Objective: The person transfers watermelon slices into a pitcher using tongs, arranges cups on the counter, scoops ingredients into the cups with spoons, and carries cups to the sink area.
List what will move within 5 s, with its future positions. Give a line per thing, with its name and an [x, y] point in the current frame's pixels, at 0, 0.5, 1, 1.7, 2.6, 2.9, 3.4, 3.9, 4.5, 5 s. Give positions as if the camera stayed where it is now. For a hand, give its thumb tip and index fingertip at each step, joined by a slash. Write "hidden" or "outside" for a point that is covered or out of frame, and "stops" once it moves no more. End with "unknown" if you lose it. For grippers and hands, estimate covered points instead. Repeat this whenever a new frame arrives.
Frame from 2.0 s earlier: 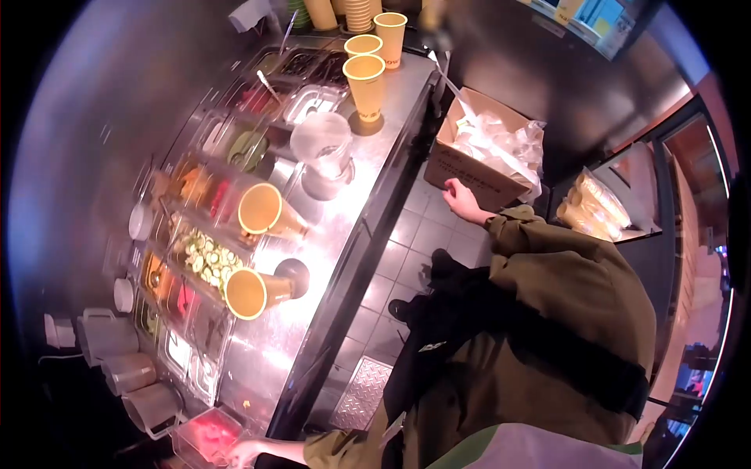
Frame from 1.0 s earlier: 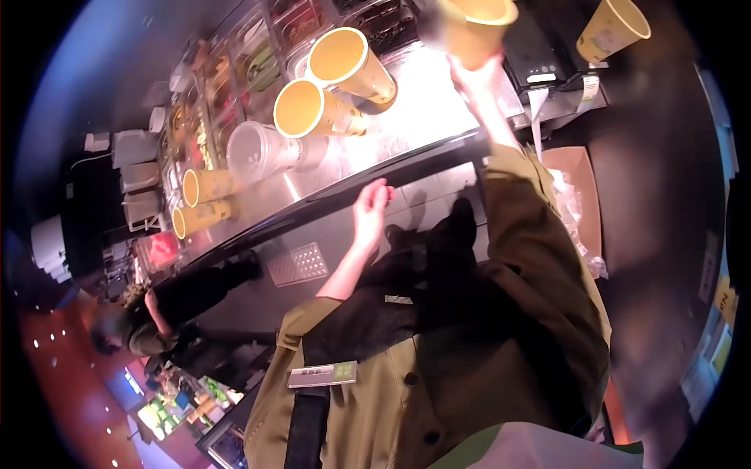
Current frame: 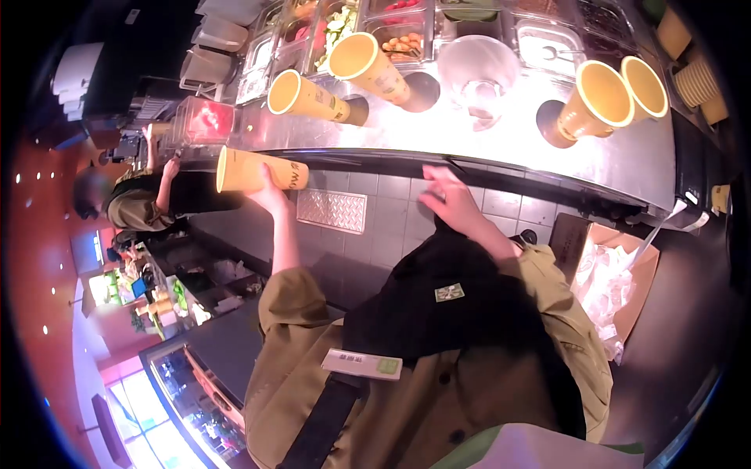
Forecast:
yellow paper cup: [261, 172] [260, 127] [233, 108] stops
yellow paper cup: [370, 68] [365, 63] [388, 136] [257, 98] stops
clear plastic shaker cup: [479, 77] [479, 77] [479, 77] [479, 77] outside [156, 30] [182, 43] [212, 37] [225, 39] [242, 34]
metal ladle for green fruit: hidden hidden hidden hidden hidden hidden [258, 21] [261, 16] [266, 19] [243, 4]
left hand: [263, 164]/[248, 170] [273, 120]/[251, 123] [327, 136]/[290, 120] [368, 120]/[369, 101] outside [125, 54]/[137, 52] [160, 57]/[167, 53] [190, 44]/[196, 42] [204, 39]/[209, 39] [227, 27]/[229, 31]
right hand: [424, 198]/[427, 172] [372, 98]/[402, 71] [392, 140]/[391, 132] [358, 170]/[359, 157] [358, 14]/outside outside [267, 24]/[272, 19] [274, 16]/[277, 15] [278, 12]/[274, 16] outside

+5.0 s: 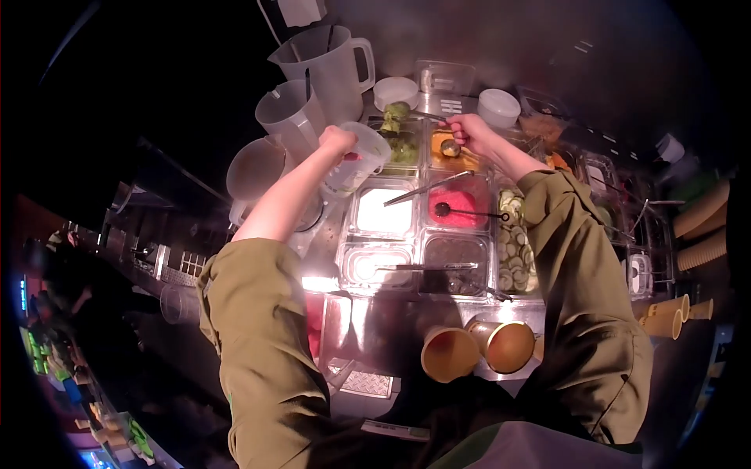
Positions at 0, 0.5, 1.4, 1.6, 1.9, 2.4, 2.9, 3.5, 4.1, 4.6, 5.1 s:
clear plastic shaker cup: [357, 157] [368, 123] [343, 160] [342, 157] [346, 160] [363, 129] [359, 115] [311, 216] [349, 354] hidden hidden
metal ladle for green fruit: [411, 114] [379, 102] [399, 150] [396, 151] [403, 131] [389, 101] [414, 160] hidden hidden hidden hidden
left hand: [355, 136]/[346, 142] [347, 126]/[345, 119] [325, 154]/[323, 160] [327, 146]/[322, 150] [333, 150]/[331, 154] [339, 126]/[341, 132] [323, 111]/[328, 94] [226, 191]/[240, 192] [389, 396]/[387, 393] [589, 381]/[582, 383] [694, 348]/[692, 344]
right hand: [449, 120]/[441, 125] [445, 135]/[434, 121] [419, 149]/[420, 151] [418, 151]/[420, 156] [437, 131]/[438, 138] [454, 108]/[447, 115] [416, 140]/[429, 142] [652, 265]/[646, 240] [669, 423]/[674, 416] [665, 354]/[662, 353] [682, 331]/[683, 329]

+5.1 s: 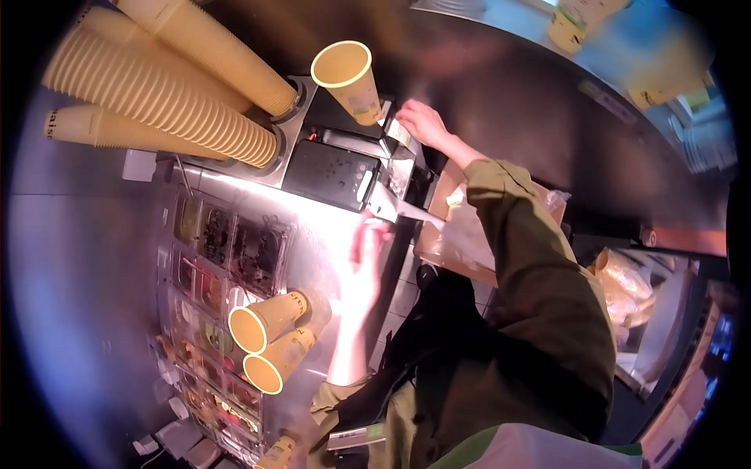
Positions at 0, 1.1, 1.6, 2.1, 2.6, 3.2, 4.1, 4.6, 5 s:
white and green order label: [395, 127] [469, 84] [537, 70] [525, 94] [113, 72] [109, 47] hidden hidden outside
left hand: [371, 233]/[369, 214] [300, 114]/[301, 105] unknown
right hand: [402, 123]/[401, 118] [476, 75]/[471, 63] [544, 59]/[533, 46] [522, 3]/outside unknown

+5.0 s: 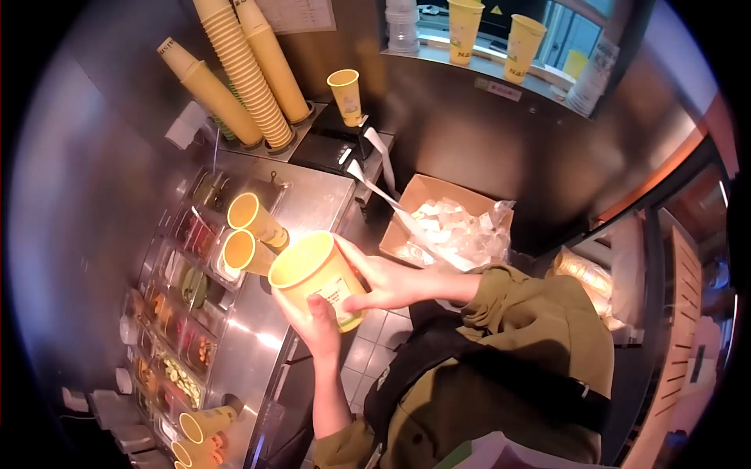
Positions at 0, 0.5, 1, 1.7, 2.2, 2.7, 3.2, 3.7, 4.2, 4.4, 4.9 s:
white and green order label: [336, 299] [412, 80] [435, 55] [459, 30] hidden hidden hidden hidden hidden hidden hidden
short yellow paper cup: [319, 281] [391, 72] [440, 37] [439, 40] [439, 40] [439, 40] hidden hidden hidden hidden hidden
tall yellow labeled paper cup: [464, 29] [464, 29] [487, 54] [465, 67] [381, 186] [257, 461] outside [117, 424] [128, 406] [130, 405] [132, 397]
tall yellow labeled paper cup: [523, 47] [523, 47] [523, 47] [523, 43] [381, 113] [272, 185] [272, 185] [272, 185] hidden hidden hidden
metal ladle for mango: hidden hidden hidden hidden hidden hidden [132, 388] [137, 374] [141, 378] [141, 367] [122, 367]
left hand: [311, 297]/[280, 265] [404, 65]/[363, 62] [455, 37]/[422, 24] [464, 59]/[452, 58] [375, 194]/[363, 189] outside outside [114, 417]/[110, 424] [135, 407]/[124, 410] [138, 406]/[126, 409] [139, 398]/[128, 402]
right hand: [344, 304]/[332, 228] [453, 49]/[491, 40] [484, 67]/[492, 55] [510, 52]/[539, 47] [384, 148]/[379, 135] [293, 159]/[297, 135] [133, 362]/[132, 357] [140, 363]/[141, 363] [137, 359]/[139, 359] [139, 351]/[141, 349] [122, 345]/[126, 346]

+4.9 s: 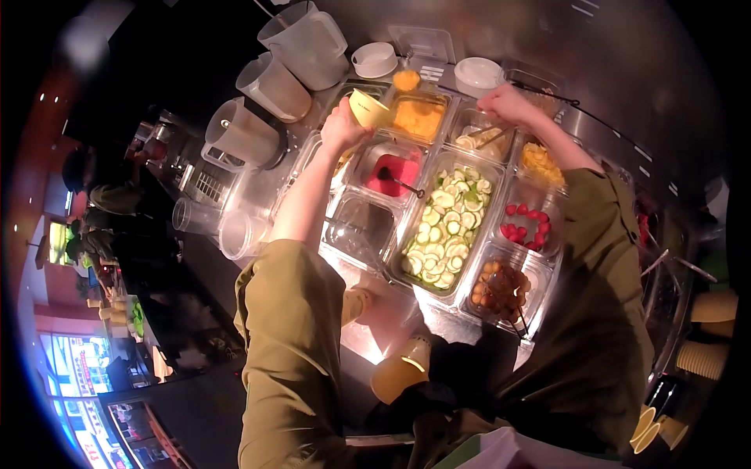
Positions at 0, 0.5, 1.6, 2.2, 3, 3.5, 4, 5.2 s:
tall yellow labeled paper cup: [366, 114] [363, 92] [299, 156] [318, 162] [255, 151] [252, 154] [271, 169] [262, 116]
metal ladle for mango: [420, 83] [374, 60] [411, 114] stops
black measuring spoon: [398, 181] [398, 181] [387, 174] [385, 152] [387, 185] stops
metal ladle for white topping: [355, 148] [355, 148] [355, 148] [355, 148] [355, 148] [324, 154] [303, 146] [339, 169]
left hand: [372, 131]/[349, 99] [377, 102]/[352, 75] [308, 155]/[290, 135] [323, 182]/[308, 143] [260, 153]/[249, 132] [255, 162]/[249, 136] [271, 180]/[267, 155] [266, 135]/[254, 107]
right hand: [481, 104]/[483, 114] [496, 83]/[491, 75] [392, 184]/[396, 181] [406, 163]/[403, 160] [388, 177]/[389, 169] [345, 155]/[352, 151] [326, 153]/[335, 148] [271, 61]/[269, 57]

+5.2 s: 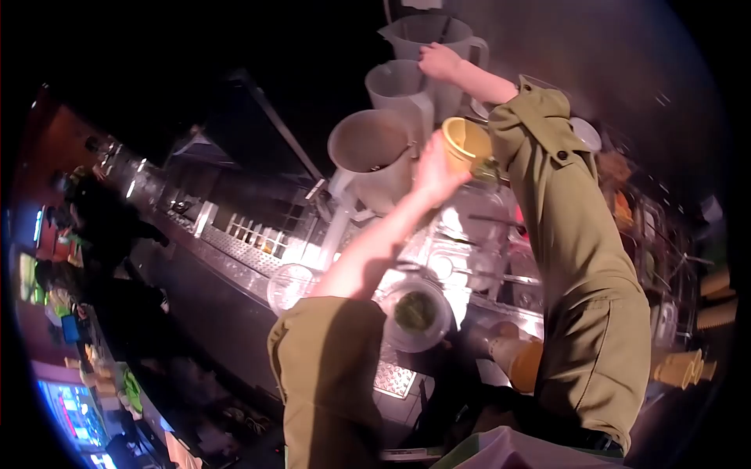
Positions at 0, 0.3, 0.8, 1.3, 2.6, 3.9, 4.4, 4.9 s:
tall yellow labeled paper cup: [464, 148] [461, 135] [456, 128] [454, 124] [454, 89] hidden hidden [642, 391]
long perforated metal ladle: [424, 77] [407, 78] [403, 73] [425, 71] [503, 61] hidden hidden hidden
left hand: [468, 175]/[445, 132] [469, 159]/[443, 119] [471, 141]/[439, 111] [473, 134]/[437, 108] [474, 101]/[435, 68] unknown
right hand: [429, 73]/[422, 68] [413, 68]/[413, 63] [425, 49]/[429, 45] [443, 42]/[449, 46] [588, 119]/[588, 106] unknown

